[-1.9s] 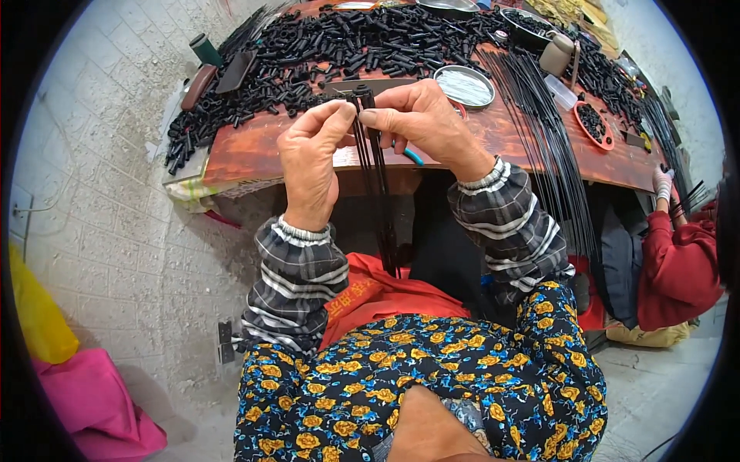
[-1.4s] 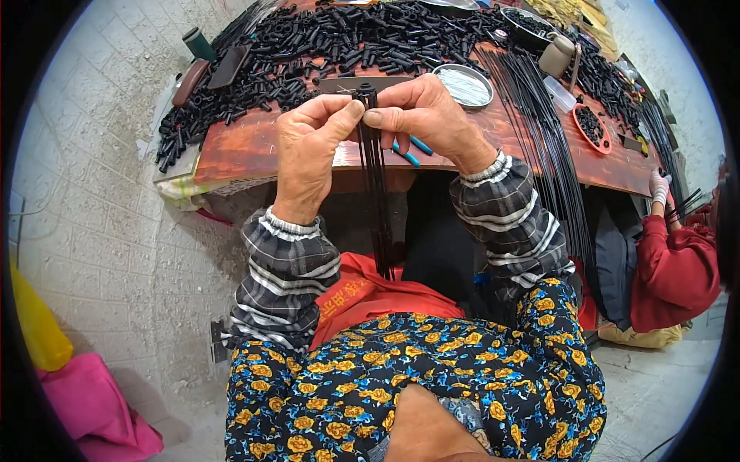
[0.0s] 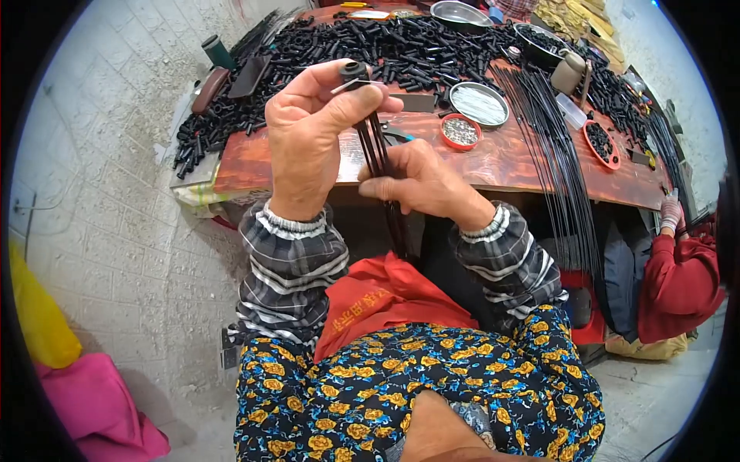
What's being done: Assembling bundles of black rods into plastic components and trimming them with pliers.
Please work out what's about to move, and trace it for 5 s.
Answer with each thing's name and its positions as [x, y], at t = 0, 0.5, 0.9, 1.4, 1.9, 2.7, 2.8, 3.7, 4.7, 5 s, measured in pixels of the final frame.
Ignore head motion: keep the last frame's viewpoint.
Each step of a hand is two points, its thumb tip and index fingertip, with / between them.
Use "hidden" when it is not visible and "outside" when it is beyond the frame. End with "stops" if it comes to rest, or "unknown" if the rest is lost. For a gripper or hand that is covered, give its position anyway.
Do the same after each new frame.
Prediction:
black rod bundle with plastic hub: [377, 156] [367, 192] [364, 175] [357, 167] [357, 182] [328, 213] [323, 206] [343, 200] [342, 215] [347, 209]
blue-handled pliers: [429, 165] [429, 165] [429, 165] [429, 165] [429, 165] [400, 154] [406, 157] [387, 185] [391, 202] [400, 210]
left hand: [366, 91]/[368, 68] [339, 168]/[384, 183] [338, 162]/[366, 177] [335, 155]/[363, 166] [340, 169]/[365, 176] [292, 193]/[328, 197] [291, 189]/[325, 192] [323, 193]/[356, 172] [374, 226]/[366, 192] [379, 222]/[370, 188]
right hand: [363, 192]/[363, 186] [371, 239]/[368, 235] [374, 182]/[374, 159] [377, 157]/[369, 169] [377, 171]/[382, 173] [403, 161]/[405, 155] [411, 161]/[398, 158] [398, 182]/[387, 161] [418, 205]/[399, 176] [413, 238]/[399, 215]

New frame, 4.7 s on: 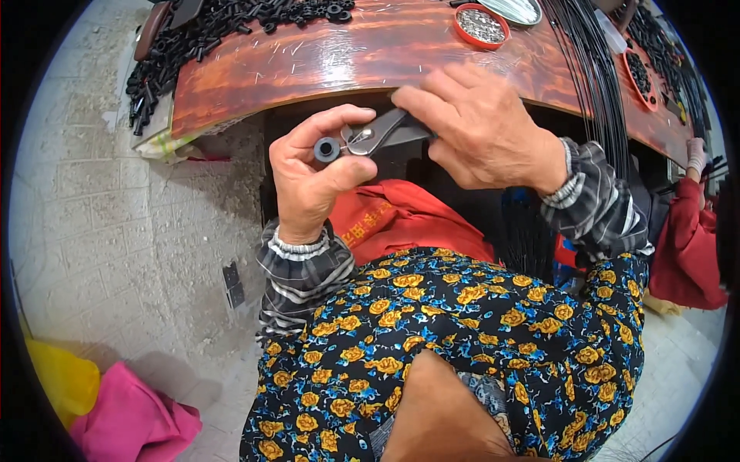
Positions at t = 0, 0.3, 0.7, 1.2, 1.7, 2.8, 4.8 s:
black rod bundle with plastic hub: [328, 150] [334, 141] [338, 138] [322, 120] [317, 118] [340, 118] [437, 96]
blue-handled pliers: [399, 127] [412, 138] [424, 142] [394, 111] [388, 106] [484, 4] [534, 42]
left hand: [375, 164]/[360, 111] [382, 157]/[366, 105] [386, 165]/[376, 111] [251, 87]/[358, 84] [248, 91]/[349, 82] [290, 97]/[338, 86] [398, 36]/[453, 37]
right hand: [436, 126]/[409, 87] [430, 175]/[409, 139] [439, 186]/[415, 150] [423, 128]/[390, 77] [404, 112]/[408, 92] [483, 21]/[494, 16] [475, 63]/[473, 56]

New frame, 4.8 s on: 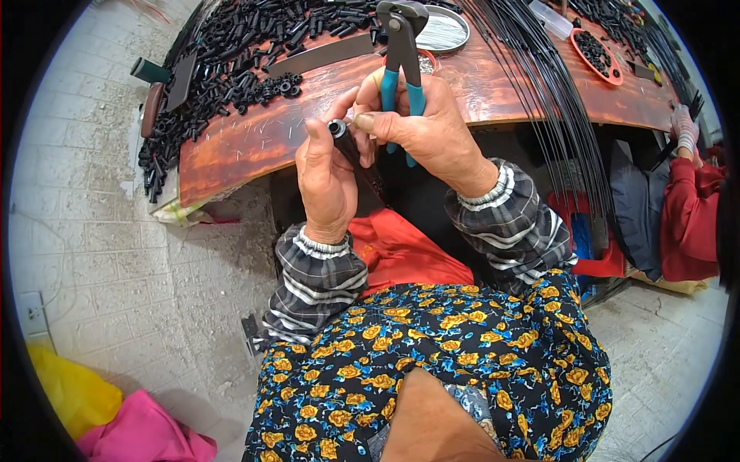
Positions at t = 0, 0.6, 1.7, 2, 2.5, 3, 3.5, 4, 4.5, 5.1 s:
black rod bundle with plastic hub: [350, 152] [348, 154] [301, 162] [291, 164] [289, 166] [286, 169] [274, 182] [222, 188] hidden hidden
blue-handled pliers: [402, 76] [394, 74] [375, 143] [351, 146] [340, 140] [338, 148] [332, 153] [354, 101] [372, 98] [372, 98]
left hand: [298, 118]/[359, 94] [305, 120]/[358, 96] [257, 133]/[327, 116] [249, 139]/[311, 125] [249, 143]/[308, 130] [247, 148]/[308, 133] [232, 161]/[305, 151] [171, 189]/[231, 144] unknown
right hand: [358, 118]/[360, 112] [358, 124]/[362, 119] [387, 153]/[399, 140] [382, 156]/[369, 134] [382, 124]/[364, 107] [364, 139]/[363, 130] [365, 151]/[365, 137] [362, 118]/[375, 94] [362, 90]/[370, 67] [427, 118]/[433, 106]

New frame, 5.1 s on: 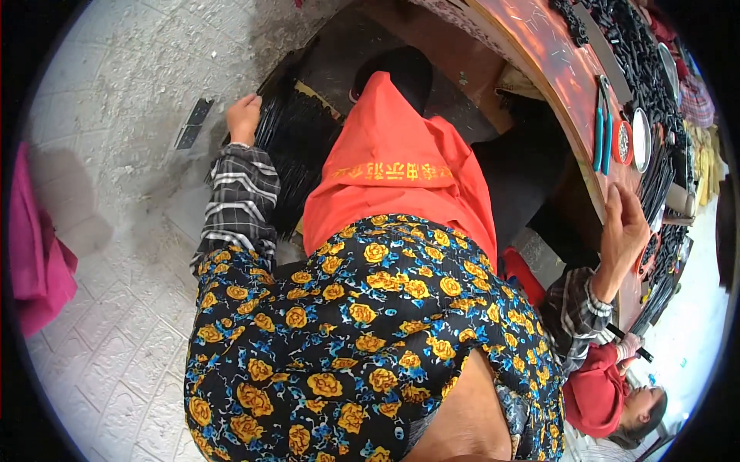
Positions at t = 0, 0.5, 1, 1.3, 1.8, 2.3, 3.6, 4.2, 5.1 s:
blue-handled pliers: [602, 125] [602, 125] [602, 125] [602, 125] [602, 125] [598, 120] [599, 116] [638, 145] [638, 145]
bunch of thin black rods: hidden hidden hidden hidden [626, 256] [623, 241] [675, 249] [678, 226] [676, 80]
left hand: [262, 97]/[253, 98] [291, 91]/[287, 102] [376, 37]/[378, 37] [417, 46]/[417, 46] [465, 68]/[467, 68] [590, 177]/[602, 158] [583, 156]/[593, 145] [617, 131]/[626, 127] [691, 110]/[689, 94]
right hand: [614, 190]/[615, 184] [634, 241]/[631, 247] [615, 208]/[622, 224] [617, 207]/[623, 214] [639, 226]/[635, 232] [635, 220]/[632, 222] [684, 238]/[674, 238] [695, 216]/[683, 208] [593, 205]/[577, 187]

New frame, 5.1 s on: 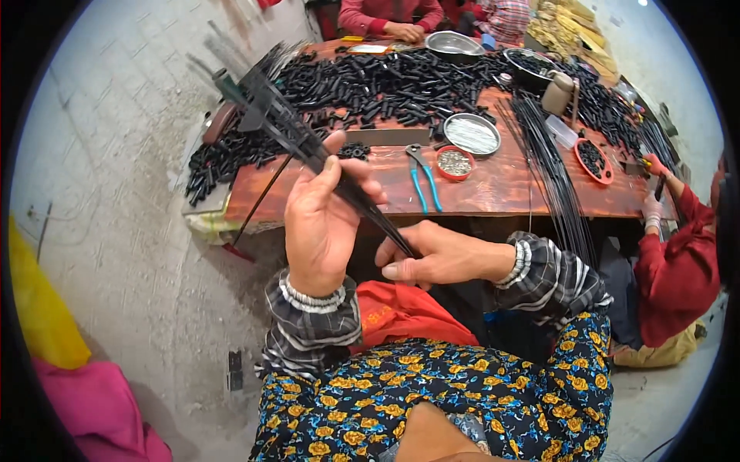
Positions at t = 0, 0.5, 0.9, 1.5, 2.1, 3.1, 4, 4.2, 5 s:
bunch of thin black rods: [318, 159] [324, 146] [318, 147] [323, 183] [347, 190] [344, 209] [347, 210] [355, 192] [384, 143]
left hand: [326, 160]/[338, 136] [340, 154]/[348, 125] [329, 151]/[343, 133] [320, 147]/[330, 124] [334, 150]/[344, 129] [333, 176]/[359, 150] [339, 175]/[366, 155] [347, 153]/[373, 136] [372, 72]/[394, 70]
right hand: [387, 261]/[384, 261] [378, 204]/[369, 224] [385, 193]/[392, 198] [460, 130]/[446, 139] [382, 203]/[389, 206] [368, 237]/[365, 239] [389, 208]/[386, 220] [370, 225]/[368, 236] [396, 194]/[377, 198]

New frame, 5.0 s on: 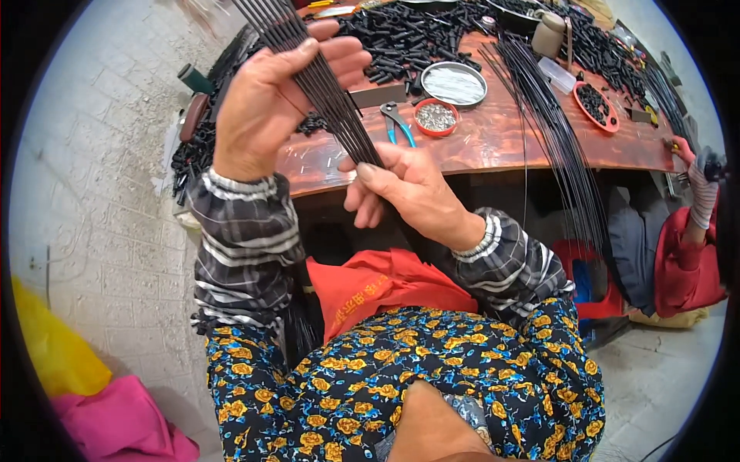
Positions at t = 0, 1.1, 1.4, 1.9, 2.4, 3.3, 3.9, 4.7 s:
bunch of thin black rods: [338, 113] [359, 174] [365, 141] [372, 151] [363, 142] [350, 132] [362, 137] [363, 140]
left hand: [307, 39]/[338, 30] [315, 141]/[317, 120] [323, 95]/[335, 73] [311, 86]/[326, 78] [322, 78]/[337, 69] [345, 83]/[362, 74] [356, 75]/[375, 75] [364, 79]/[381, 77]
right hand: [361, 167]/[343, 172] [380, 221]/[387, 222] [382, 229]/[387, 229] [463, 221]/[464, 203] [511, 219]/[505, 211] [460, 76]/[459, 77] [420, 82]/[375, 61] [416, 65]/[376, 62]

